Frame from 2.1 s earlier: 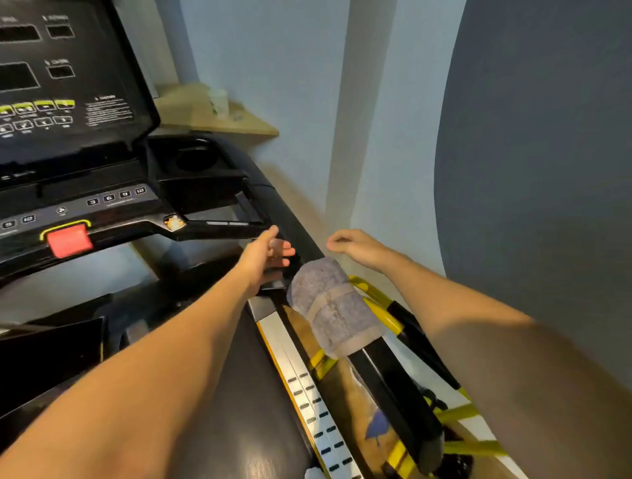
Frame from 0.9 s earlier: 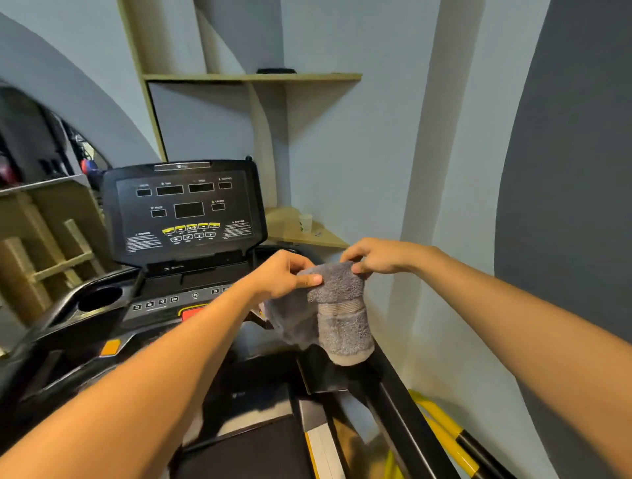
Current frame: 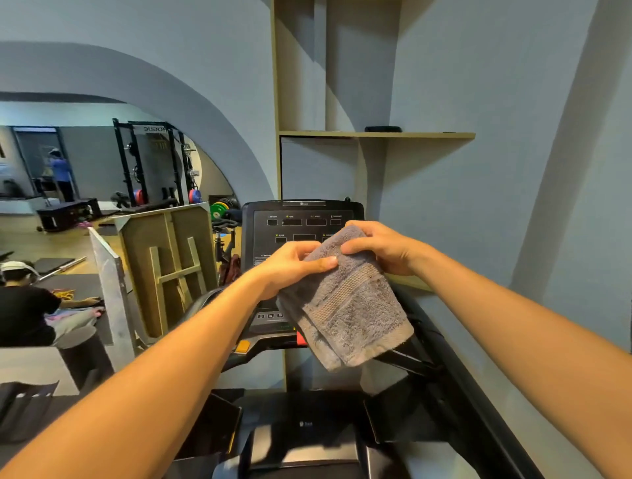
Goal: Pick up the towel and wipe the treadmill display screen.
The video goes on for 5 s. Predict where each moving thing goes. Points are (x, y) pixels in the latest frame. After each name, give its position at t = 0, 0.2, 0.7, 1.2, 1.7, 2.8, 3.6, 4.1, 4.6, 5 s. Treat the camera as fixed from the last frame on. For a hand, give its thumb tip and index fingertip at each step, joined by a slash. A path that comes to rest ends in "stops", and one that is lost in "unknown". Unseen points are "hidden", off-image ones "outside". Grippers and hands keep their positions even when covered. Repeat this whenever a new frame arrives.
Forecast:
gray towel: (346, 301) (307, 289) (325, 269) (353, 210) (346, 221) (326, 209) (323, 210) (297, 237) (310, 212) (271, 215)
left hand: (336, 257)/(336, 256) (310, 250)/(309, 252) (315, 244)/(312, 238) (338, 204)/(339, 201) (326, 221)/(325, 208) (262, 219)/(249, 203) (259, 221)/(248, 206) (257, 235)/(246, 220) (255, 246)/(244, 231) (252, 253)/(244, 239)
right hand: (336, 250)/(334, 242) (317, 266)/(319, 242) (340, 248)/(335, 250) (347, 194)/(355, 193) (330, 218)/(345, 201) (305, 211)/(312, 196) (303, 215)/(315, 195) (279, 255)/(278, 230) (291, 220)/(298, 199) (251, 231)/(249, 209)

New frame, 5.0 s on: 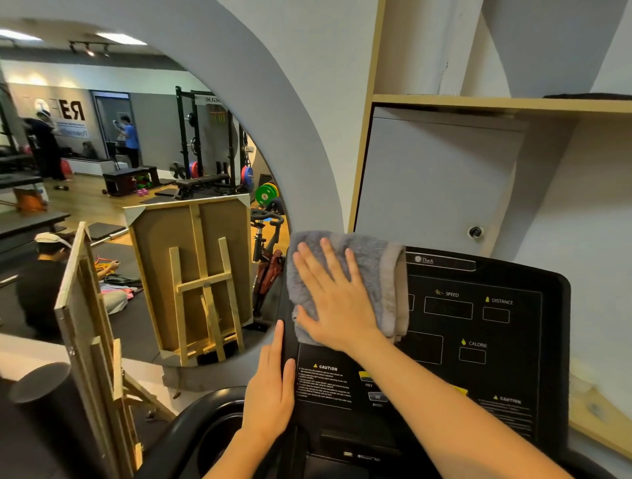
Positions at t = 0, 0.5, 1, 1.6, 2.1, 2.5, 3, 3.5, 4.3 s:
gray towel: (348, 286) (381, 380) (542, 354) (435, 364) (576, 412) (535, 348) (328, 370) (372, 383) (554, 314)
left hand: (294, 361)/(280, 324) (290, 370)/(275, 337) (297, 325)/(277, 293) (318, 242)/(315, 236) (317, 239)/(314, 244) (314, 239)/(312, 246) (316, 239)/(314, 249) (318, 240)/(314, 245) (314, 240)/(310, 243)
right hand: (297, 310)/(300, 258) (336, 416)/(329, 355) (482, 338)/(513, 299) (384, 388)/(388, 331) (519, 400)/(554, 356) (475, 323)/(516, 292) (273, 389)/(281, 336) (333, 405)/(327, 352) (501, 298)/(552, 261)

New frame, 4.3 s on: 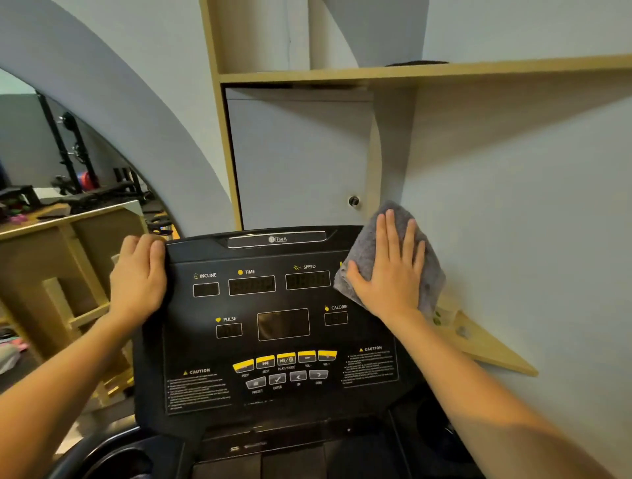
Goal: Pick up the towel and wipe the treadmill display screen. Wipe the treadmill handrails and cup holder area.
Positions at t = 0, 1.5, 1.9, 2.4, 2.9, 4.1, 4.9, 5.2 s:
gray towel: (391, 265) (219, 377) (228, 382) (228, 400) outside (344, 477) outside outside
left hand: (156, 242)/(161, 246) (165, 363)/(142, 344) (181, 360)/(168, 352) (174, 380)/(159, 367) (211, 456)/(201, 441) outside/(337, 469) outside outside
right hand: (350, 261)/(385, 218) (189, 412)/(171, 391) (244, 362)/(260, 319) (264, 367)/(265, 339) (301, 454)/(304, 419) outside/(341, 476) outside outside

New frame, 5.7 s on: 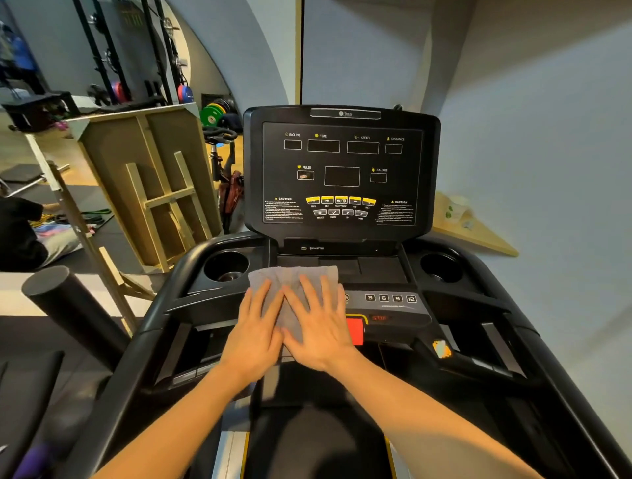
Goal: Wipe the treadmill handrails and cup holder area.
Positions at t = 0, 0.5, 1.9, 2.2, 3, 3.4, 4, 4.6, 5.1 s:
gray towel: (293, 301) (397, 304) (229, 354) (209, 369) (172, 296) (175, 273) (225, 247) (235, 256) (214, 267)
left hand: (280, 323)/(282, 290) (394, 326)/(386, 299) (150, 390)/(115, 367) (152, 368)/(114, 349) (168, 327)/(149, 320) (175, 316)/(140, 309) stops
right hand: (284, 328)/(288, 288) (401, 326)/(399, 291) (225, 405)/(215, 354) (189, 394)/(198, 351) (153, 311)/(157, 286) (162, 278)/(162, 262) (231, 253)/(236, 229) (233, 273)/(236, 261) (186, 271)/(219, 261)

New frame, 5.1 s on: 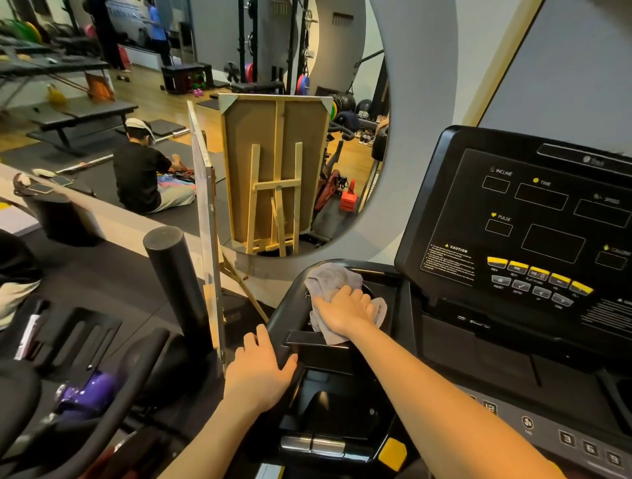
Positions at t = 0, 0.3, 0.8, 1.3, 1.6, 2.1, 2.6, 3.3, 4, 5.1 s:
gray towel: (341, 298) (357, 305) (359, 311) (334, 304) (347, 309) (341, 340) (283, 352) (313, 348) (501, 354) outside
left hand: (295, 348)/(258, 319) (295, 348)/(259, 318) (296, 347)/(261, 316) (296, 348)/(261, 317) (295, 352)/(260, 320) (254, 355)/(259, 352) outside/(202, 474) outside (345, 445)/(317, 394) outside
right hand: (313, 296)/(345, 290) (352, 319)/(353, 315) (343, 310)/(346, 305) (325, 288)/(332, 291) (332, 313)/(341, 292) (312, 366)/(303, 310) (246, 385)/(237, 337) (297, 389)/(280, 340) (519, 358)/(514, 316) outside

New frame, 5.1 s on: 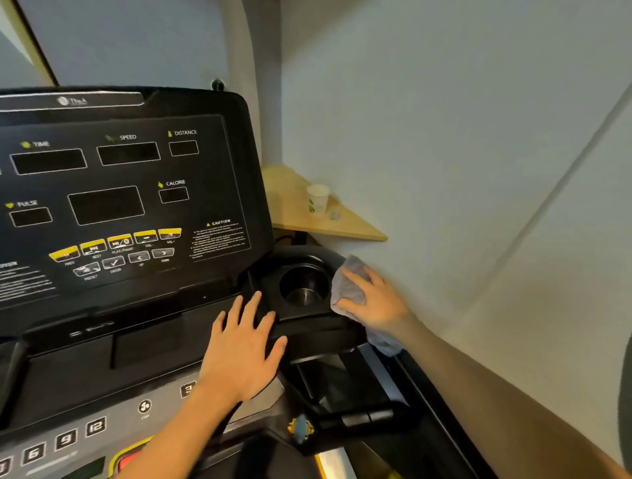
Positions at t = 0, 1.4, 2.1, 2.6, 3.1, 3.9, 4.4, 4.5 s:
gray towel: (357, 298) (297, 279) (337, 273) (318, 307) (279, 276) (289, 313) (299, 321) (305, 319)
left hand: (282, 337)/(275, 310) (259, 245)/(263, 212) (262, 214)/(270, 183) (262, 214)/(269, 184) (264, 215)/(269, 186) (263, 216)/(269, 188) (272, 292)/(273, 273) (272, 304)/(271, 289)
right hand: (337, 299)/(345, 266) (291, 313)/(266, 288) (312, 302)/(307, 290) (287, 288)/(296, 295) (277, 239)/(284, 260) (267, 321)/(268, 308) (295, 351)/(281, 309) (309, 351)/(285, 307)

